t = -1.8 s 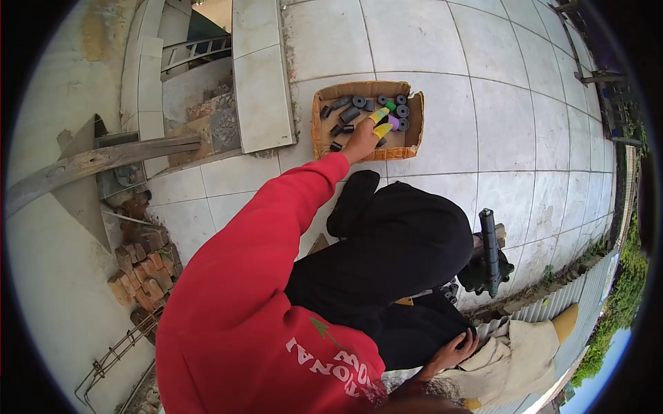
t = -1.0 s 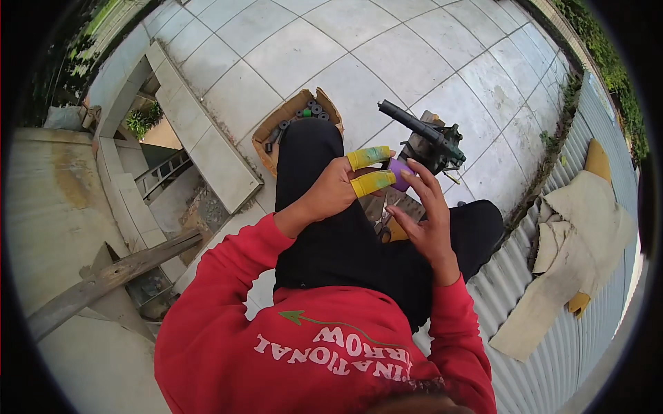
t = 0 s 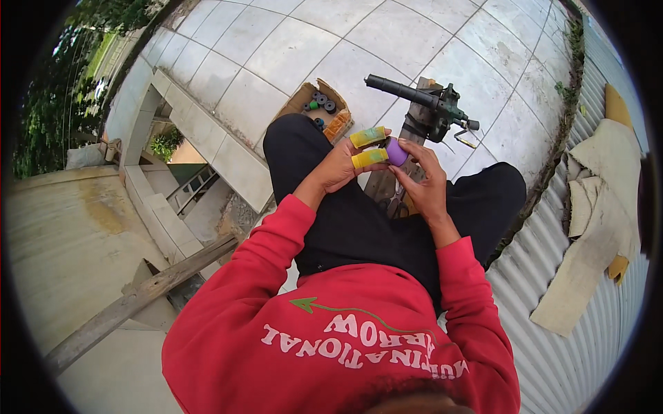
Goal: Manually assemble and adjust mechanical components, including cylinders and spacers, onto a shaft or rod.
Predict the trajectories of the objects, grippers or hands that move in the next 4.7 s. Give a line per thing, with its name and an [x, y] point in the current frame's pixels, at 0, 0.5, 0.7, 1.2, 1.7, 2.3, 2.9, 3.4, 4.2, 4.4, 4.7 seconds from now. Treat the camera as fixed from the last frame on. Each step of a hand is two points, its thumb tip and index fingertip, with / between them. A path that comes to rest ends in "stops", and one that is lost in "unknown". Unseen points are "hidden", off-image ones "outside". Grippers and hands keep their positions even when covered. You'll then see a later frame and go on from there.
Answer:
purple cylindrical spool with dark end: [396, 152] [391, 135] [392, 134] [399, 127] [398, 125] [379, 124] [346, 115] [348, 112] [349, 111] [347, 111] [355, 120]
left hand: [378, 151]/[389, 131] [369, 146]/[380, 128] [372, 150]/[381, 131] [381, 163]/[386, 135] [384, 164]/[386, 134] [386, 164]/[381, 129] [369, 138]/[364, 118] [375, 140]/[371, 135] [379, 143]/[374, 131] [380, 143]/[374, 131] [380, 146]/[381, 141]
right hand: [394, 168]/[402, 143] [395, 164]/[403, 135] [392, 166]/[398, 138] [407, 153]/[394, 145] [402, 157]/[402, 147] [398, 155]/[397, 153] [374, 123]/[378, 120] [372, 140]/[372, 138] [377, 122]/[380, 119] [380, 122]/[383, 118] [380, 129]/[382, 126]

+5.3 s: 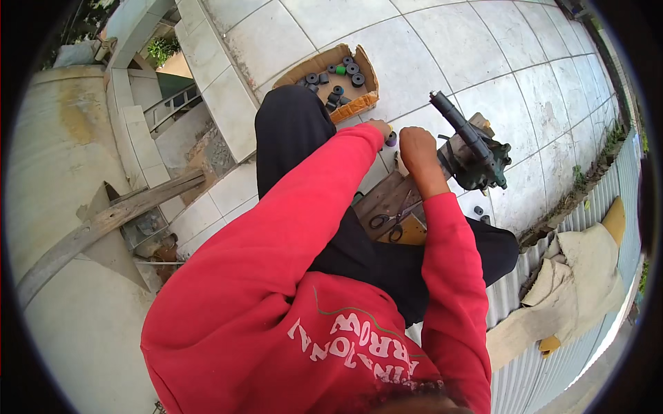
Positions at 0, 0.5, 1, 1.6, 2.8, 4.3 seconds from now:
purple cylindrical spool with dark end: [391, 139] [385, 181] [385, 181] [396, 88] hidden [402, 149]
left hand: [382, 141]/[387, 133] [388, 120]/[402, 108] [402, 177]/[413, 160] [393, 82]/[390, 64] [408, 109]/[413, 90] [474, 129]/[483, 116]
right hand: [410, 143]/[409, 145] [412, 150]/[411, 149] [412, 172]/[416, 169] [399, 100]/[404, 95] [393, 129]/[417, 129] [456, 138]/[449, 131]

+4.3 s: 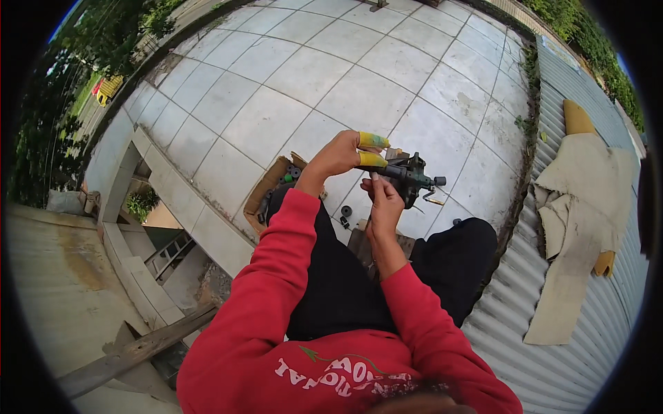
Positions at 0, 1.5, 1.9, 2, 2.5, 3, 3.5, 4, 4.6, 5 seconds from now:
left hand: [380, 161]/[384, 147] [379, 158]/[390, 152] [377, 174]/[386, 173] [372, 176]/[376, 173] [362, 190]/[350, 172] [368, 187]/[360, 169] [372, 179]/[369, 157] [373, 181]/[366, 158] stops
right hand: [376, 177]/[370, 176] [382, 180]/[381, 180] [381, 179]/[380, 177] [382, 178]/[380, 176] [378, 185]/[377, 181] [376, 191]/[376, 182] [378, 186]/[376, 183] [379, 180]/[375, 181] stops

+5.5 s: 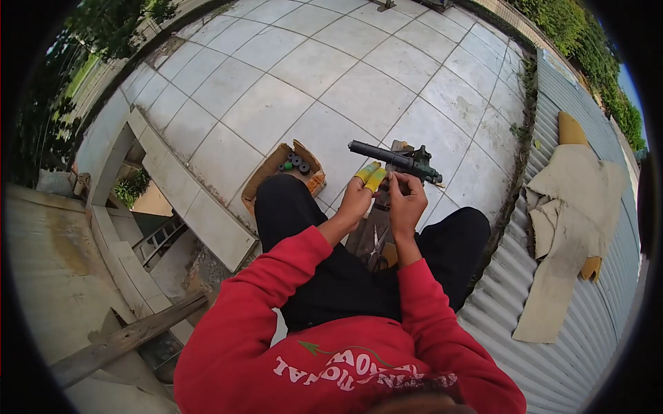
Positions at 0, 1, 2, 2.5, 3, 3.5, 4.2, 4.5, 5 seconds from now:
left hand: [374, 180]/[377, 165] [372, 165]/[371, 151] [383, 170]/[378, 148] [383, 170]/[378, 147] [380, 168]/[377, 149] [377, 163]/[367, 144] [386, 161]/[376, 138] [386, 152]/[382, 136] [381, 152]/[385, 140]
right hand: [393, 176]/[395, 175] [388, 177]/[389, 175] [394, 166]/[393, 162] [393, 167]/[390, 165] [391, 170]/[388, 166] [391, 171]/[389, 169] [393, 171]/[392, 168] [391, 172]/[392, 169] [395, 177]/[393, 175]

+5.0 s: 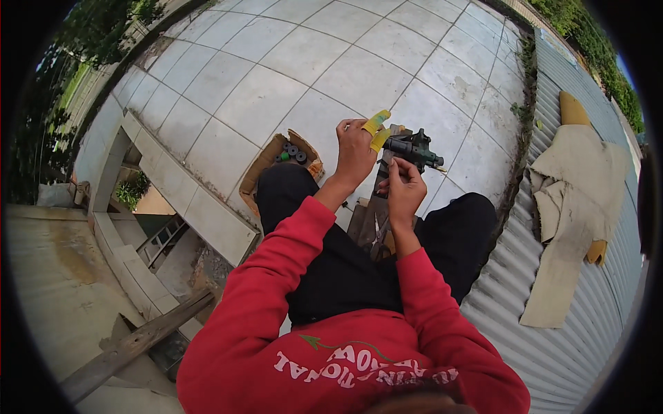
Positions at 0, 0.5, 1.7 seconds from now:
right hand: [393, 163]/[392, 160] [389, 166]/[387, 165] [385, 178]/[382, 178]

